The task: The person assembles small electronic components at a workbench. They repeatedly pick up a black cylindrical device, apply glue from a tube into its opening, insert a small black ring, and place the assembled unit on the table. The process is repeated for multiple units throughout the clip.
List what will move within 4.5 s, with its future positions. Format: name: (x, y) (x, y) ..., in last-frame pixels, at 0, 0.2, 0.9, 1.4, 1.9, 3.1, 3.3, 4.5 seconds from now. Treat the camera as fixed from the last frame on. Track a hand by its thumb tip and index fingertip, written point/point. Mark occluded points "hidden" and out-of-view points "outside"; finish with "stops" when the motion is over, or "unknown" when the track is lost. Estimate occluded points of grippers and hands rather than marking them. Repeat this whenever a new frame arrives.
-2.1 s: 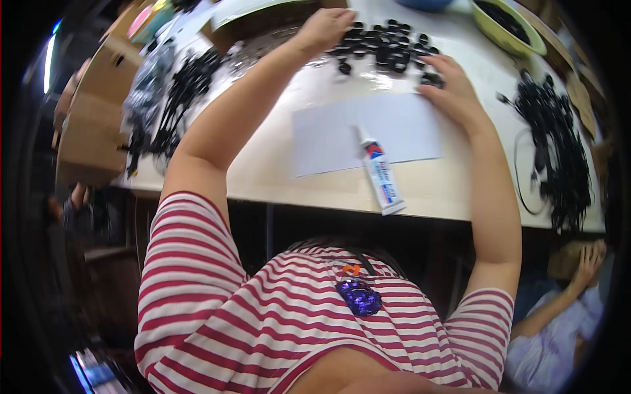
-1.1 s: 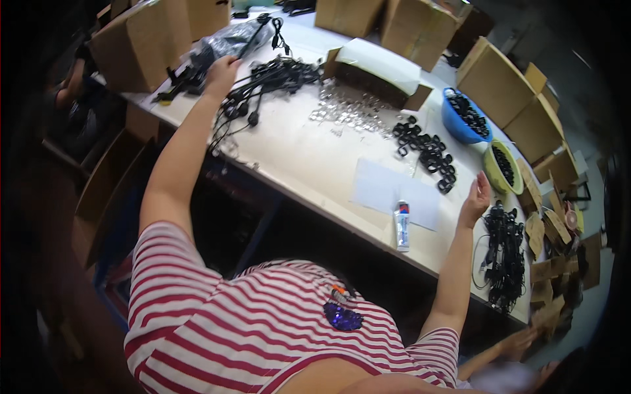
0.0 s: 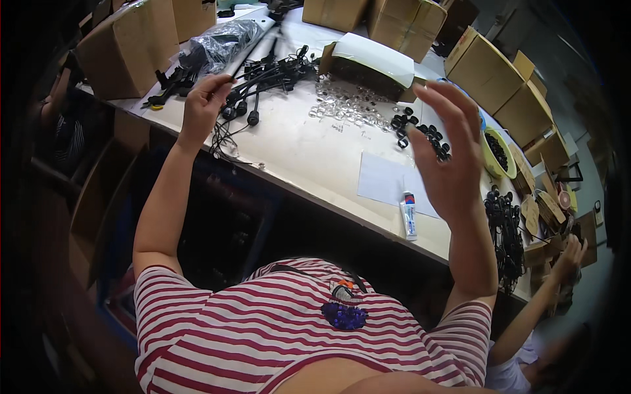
black gooseneck lamp with cable: (254, 47) (299, 115) (289, 193) (319, 208) (315, 214) (320, 220) (318, 227) (325, 242)
left hand: (230, 86)/(235, 82) (251, 123)/(257, 115) (210, 146)/(260, 121) (264, 158)/(299, 140) (276, 171)/(303, 154) (305, 212)/(309, 202) (309, 212)/(307, 207) (317, 240)/(316, 239)
right hand: (418, 135)/(422, 97) (364, 133)/(359, 93) (328, 233)/(328, 238) (330, 238)/(330, 248) (329, 250)/(330, 239) (324, 228)/(326, 224) (326, 232)/(328, 228) (329, 241)/(329, 243)

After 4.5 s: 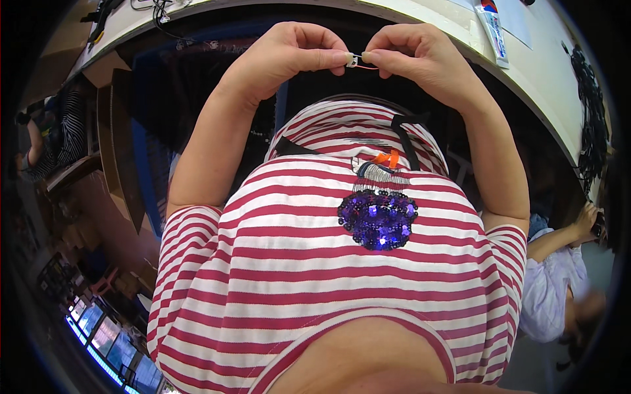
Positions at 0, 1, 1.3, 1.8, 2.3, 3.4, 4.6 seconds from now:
black gooseneck lamp with cable: (363, 62) (370, 47) (367, 40) (366, 42) (388, 51) (388, 3) (396, 15)
white glue tube: (492, 32) (492, 32) (492, 32) (492, 32) (492, 32) (483, 31) (443, 59)
left hand: (347, 60)/(347, 59) (352, 47)/(356, 51) (350, 38)/(354, 40) (349, 38)/(355, 43) (386, 86)/(380, 31) (430, 17)/(425, 11) (441, 41)/(435, 31)
right hand: (369, 59)/(369, 63) (384, 46)/(378, 34) (384, 53)/(381, 40) (377, 52)/(372, 40) (394, 9)/(382, 6) (481, 6)/(481, 9) (437, 29)/(444, 46)

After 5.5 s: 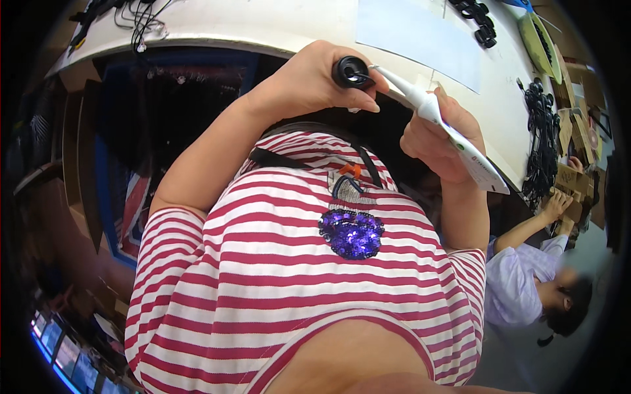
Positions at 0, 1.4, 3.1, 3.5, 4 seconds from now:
black gooseneck lamp with cable: (350, 73) (341, 64) (352, 49) (292, 37) (255, 27)
white glue tube: (452, 136) (440, 130) (448, 85) stops
left hand: (371, 110)/(377, 91) (365, 95)/(371, 77) (399, 80)/(410, 26) (311, 61)/(324, 5) (230, 37)/(288, 10)
right hand: (444, 92)/(436, 126) (430, 82)/(415, 106) (327, 116)/(322, 112) outside outside

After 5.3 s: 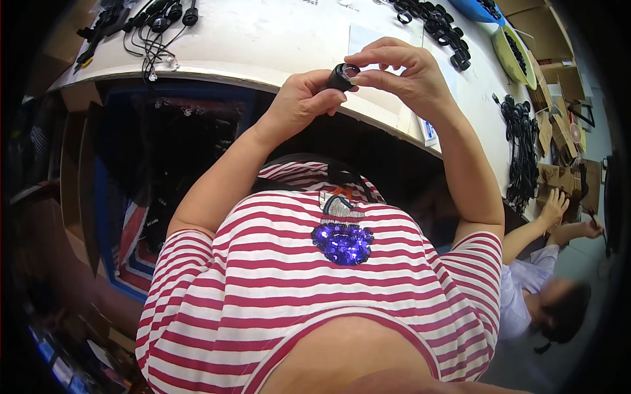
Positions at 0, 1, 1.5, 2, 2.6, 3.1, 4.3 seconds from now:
black gooseneck lamp with cable: (340, 79) (328, 80) (324, 80) (330, 83) (349, 97) (363, 103) (387, 93)
small black ring: hidden (395, 20) (375, 50) (375, 42) (362, 93) (379, 101) (407, 91)
small clear lens: (351, 71) (331, 74) (328, 75) (334, 77) hidden hidden hidden
left hand: (345, 94)/(353, 92) (332, 94)/(340, 91) (330, 95)/(337, 92) (334, 96)/(345, 93) (353, 113)/(355, 112) (365, 122)/(369, 113) (378, 112)/(381, 103)
right hand: (359, 82)/(350, 62) (401, 24)/(401, 19) (376, 37)/(378, 46) (379, 53)/(376, 36) (370, 104)/(357, 78) (375, 117)/(378, 90) (394, 100)/(405, 92)

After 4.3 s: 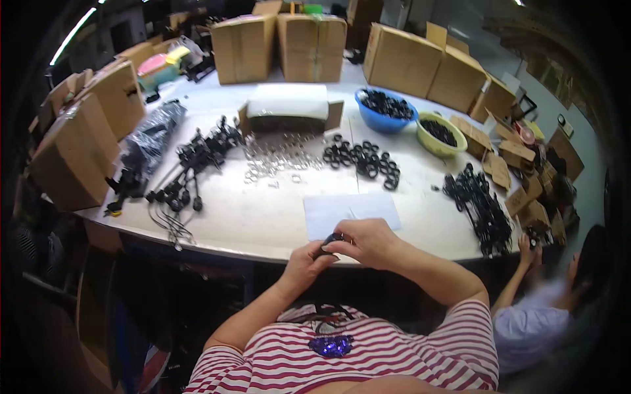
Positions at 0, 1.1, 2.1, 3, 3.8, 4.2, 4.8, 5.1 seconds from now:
black gooseneck lamp with cable: (330, 243) (491, 180) hidden hidden hidden hidden hidden hidden
black gooseneck lamp with cable: hidden hidden hidden (175, 150) (207, 206) (254, 228) (278, 266) (275, 265)
left hand: (332, 257)/(332, 250) (302, 242)/(303, 224) (271, 230)/(272, 221) (173, 170)/(171, 173) (164, 221)/(165, 216) (174, 226)/(180, 216) (232, 257)/(246, 231) (234, 262)/(243, 236)
right hand: (330, 249)/(341, 237) (515, 102)/(511, 105) (275, 223)/(267, 215) (246, 221)/(238, 219) (297, 180)/(284, 169) (291, 256)/(291, 260) (313, 294)/(312, 286) (317, 295)/(317, 290)

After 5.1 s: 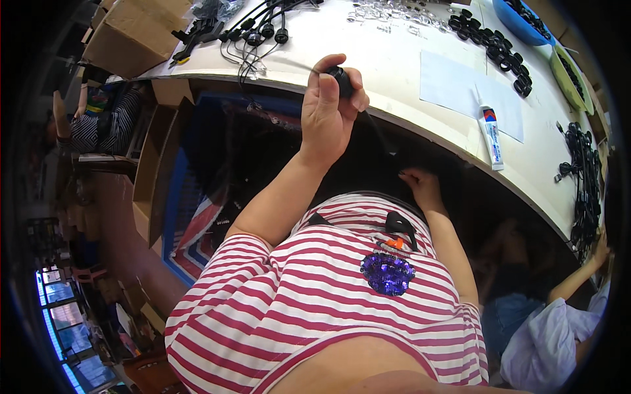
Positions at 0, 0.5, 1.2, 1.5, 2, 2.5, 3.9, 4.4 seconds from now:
black gooseneck lamp with cable: (371, 118) (365, 120) (384, 144) (384, 147) (387, 152) (403, 169) (391, 146) (401, 165)
left hand: (320, 81)/(342, 57) (381, 132)/(380, 101) (369, 137)/(369, 122) (376, 142)/(382, 138) (375, 152)/(375, 149) (382, 149)/(382, 152) (383, 146)/(383, 149) (406, 183)/(408, 143)
right hand: (403, 177)/(404, 172) (417, 156)/(416, 143) (390, 146)/(387, 145) (394, 151)/(394, 153) (393, 154)/(393, 158) (398, 156)/(393, 159) (398, 156)/(397, 148) (417, 138)/(417, 132)

